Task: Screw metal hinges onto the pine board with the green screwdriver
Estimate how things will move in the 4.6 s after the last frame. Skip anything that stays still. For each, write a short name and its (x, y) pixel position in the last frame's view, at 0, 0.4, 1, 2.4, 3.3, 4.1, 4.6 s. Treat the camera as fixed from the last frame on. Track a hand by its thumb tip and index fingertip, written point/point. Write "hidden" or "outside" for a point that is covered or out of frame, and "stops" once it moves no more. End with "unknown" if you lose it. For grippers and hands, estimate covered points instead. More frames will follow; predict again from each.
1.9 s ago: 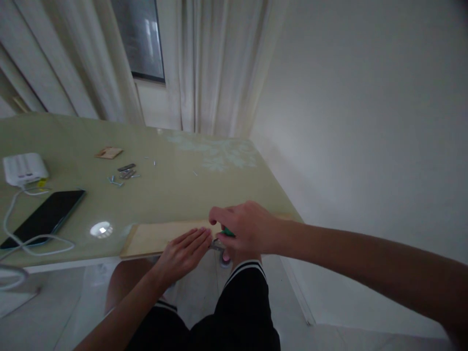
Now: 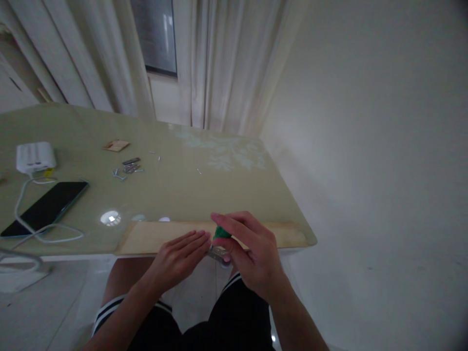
green-handled screwdriver: (220, 235) (215, 251) (222, 234) (233, 255) (229, 239) (255, 207) (271, 227)
long pine board: (214, 237) (214, 237) (214, 237) (212, 237) (212, 233) (216, 230) (216, 226)
metal hinge: (217, 254) (217, 254) (217, 254) (217, 243) (215, 229) (219, 211) hidden
left hand: (203, 252)/(211, 247) (202, 252)/(210, 250) (202, 252)/(212, 247) (203, 247)/(214, 239) (209, 237)/(209, 233) (215, 218)/(213, 220) (212, 207)/(210, 212)
right hand: (220, 239)/(210, 218) (214, 256)/(198, 238) (224, 239)/(218, 223) (220, 274)/(225, 245) (227, 237)/(223, 234) (245, 209)/(245, 181) (263, 198)/(250, 194)

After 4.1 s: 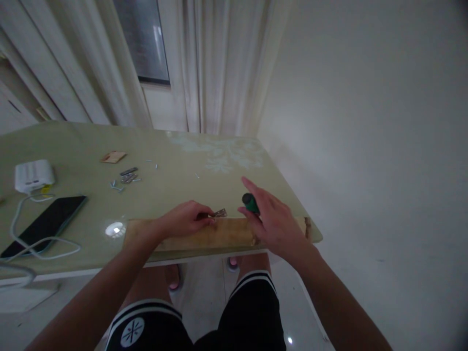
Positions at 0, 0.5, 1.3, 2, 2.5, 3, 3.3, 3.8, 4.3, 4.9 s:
green-handled screwdriver: (252, 207) (273, 225) (214, 209) (234, 188) (226, 194) (225, 189) (218, 189) (211, 192) (217, 191) (221, 194)
left hand: (215, 221)/(214, 223) (211, 210)/(210, 215) (213, 247)/(212, 219) (211, 226)/(213, 207) (206, 232)/(211, 221) (206, 231)/(211, 221) (202, 231)/(206, 226) stops
right hand: (242, 210)/(240, 181) (262, 197)/(248, 194) (224, 215)/(225, 209) (223, 195)/(226, 196) (212, 188)/(219, 206) (209, 185)/(216, 202) (205, 177)/(215, 195) (197, 187)/(211, 201) (201, 185)/(214, 200) (211, 182)/(222, 199)

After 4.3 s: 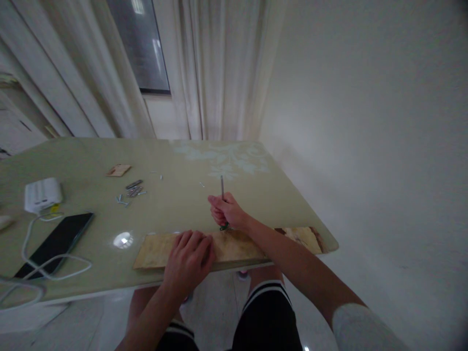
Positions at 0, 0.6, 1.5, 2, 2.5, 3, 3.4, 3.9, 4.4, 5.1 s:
green-handled screwdriver: (223, 203) (228, 205) (235, 201) (246, 208) (246, 212) (264, 258) (261, 252) (270, 269) (265, 274) (265, 274)
long pine board: (228, 247) (228, 247) (228, 247) (228, 247) (228, 247) (229, 259) (230, 264) (231, 258) (230, 255) (227, 254)
metal hinge: (224, 229) (224, 229) (224, 229) (227, 233) (229, 236) (231, 239) (229, 244) (233, 260) (234, 273) (234, 272)
left hand: (209, 245)/(212, 241) (209, 245)/(213, 243) (210, 245)/(212, 243) (212, 247)/(214, 241) (212, 246)/(214, 243) (214, 260)/(208, 247) (216, 265)/(212, 257) (216, 268)/(218, 268) (226, 279)/(233, 265) (230, 272)/(233, 263)
right hand: (207, 198)/(221, 212) (217, 194)/(229, 210) (221, 190)/(230, 208) (232, 198)/(233, 221) (236, 197)/(236, 218) (253, 263)/(255, 235) (258, 263)/(263, 249) (279, 262)/(270, 246) (268, 266)/(261, 253) (262, 267)/(259, 254)

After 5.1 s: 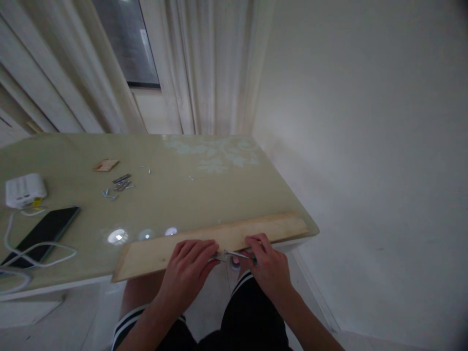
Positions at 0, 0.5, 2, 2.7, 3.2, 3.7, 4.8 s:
green-handled screwdriver: (250, 258) (249, 258) (251, 239) (252, 240) (252, 234) (254, 242) (234, 289)
small silver screw: (192, 178) (192, 178) (192, 178) (192, 178) (192, 178) hidden (210, 285)
left hand: (215, 256)/(219, 248) (210, 266)/(219, 265) (218, 261)/(224, 258) (218, 264)/(224, 257) (210, 238)/(215, 222) (186, 185)/(195, 185) (207, 289)/(213, 287)
right hand: (248, 252)/(245, 241) (249, 251)/(245, 241) (240, 254)/(246, 226) (240, 256)/(246, 226) (239, 251)/(242, 217) (243, 246)/(247, 218) (237, 296)/(233, 304)

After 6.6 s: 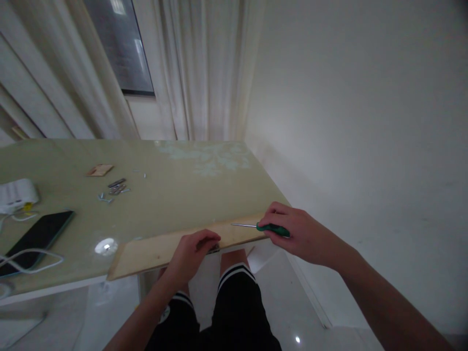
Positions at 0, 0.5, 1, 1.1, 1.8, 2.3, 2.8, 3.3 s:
green-handled screwdriver: (261, 227) (258, 225) (241, 230) (238, 230) (229, 231) (215, 222) (217, 229) (215, 234)
left hand: (217, 239)/(220, 241) (215, 242)/(219, 241) (218, 245)/(219, 245) (217, 245)/(218, 245) (218, 246)/(218, 248) (219, 241)/(219, 249) (221, 241)/(223, 246) (214, 250)/(219, 239)
right hand: (266, 231)/(257, 229) (264, 229)/(259, 228) (243, 232)/(244, 223) (240, 232)/(240, 223) (228, 227)/(226, 219) (205, 220)/(215, 213) (210, 235)/(211, 218) (216, 237)/(206, 228)

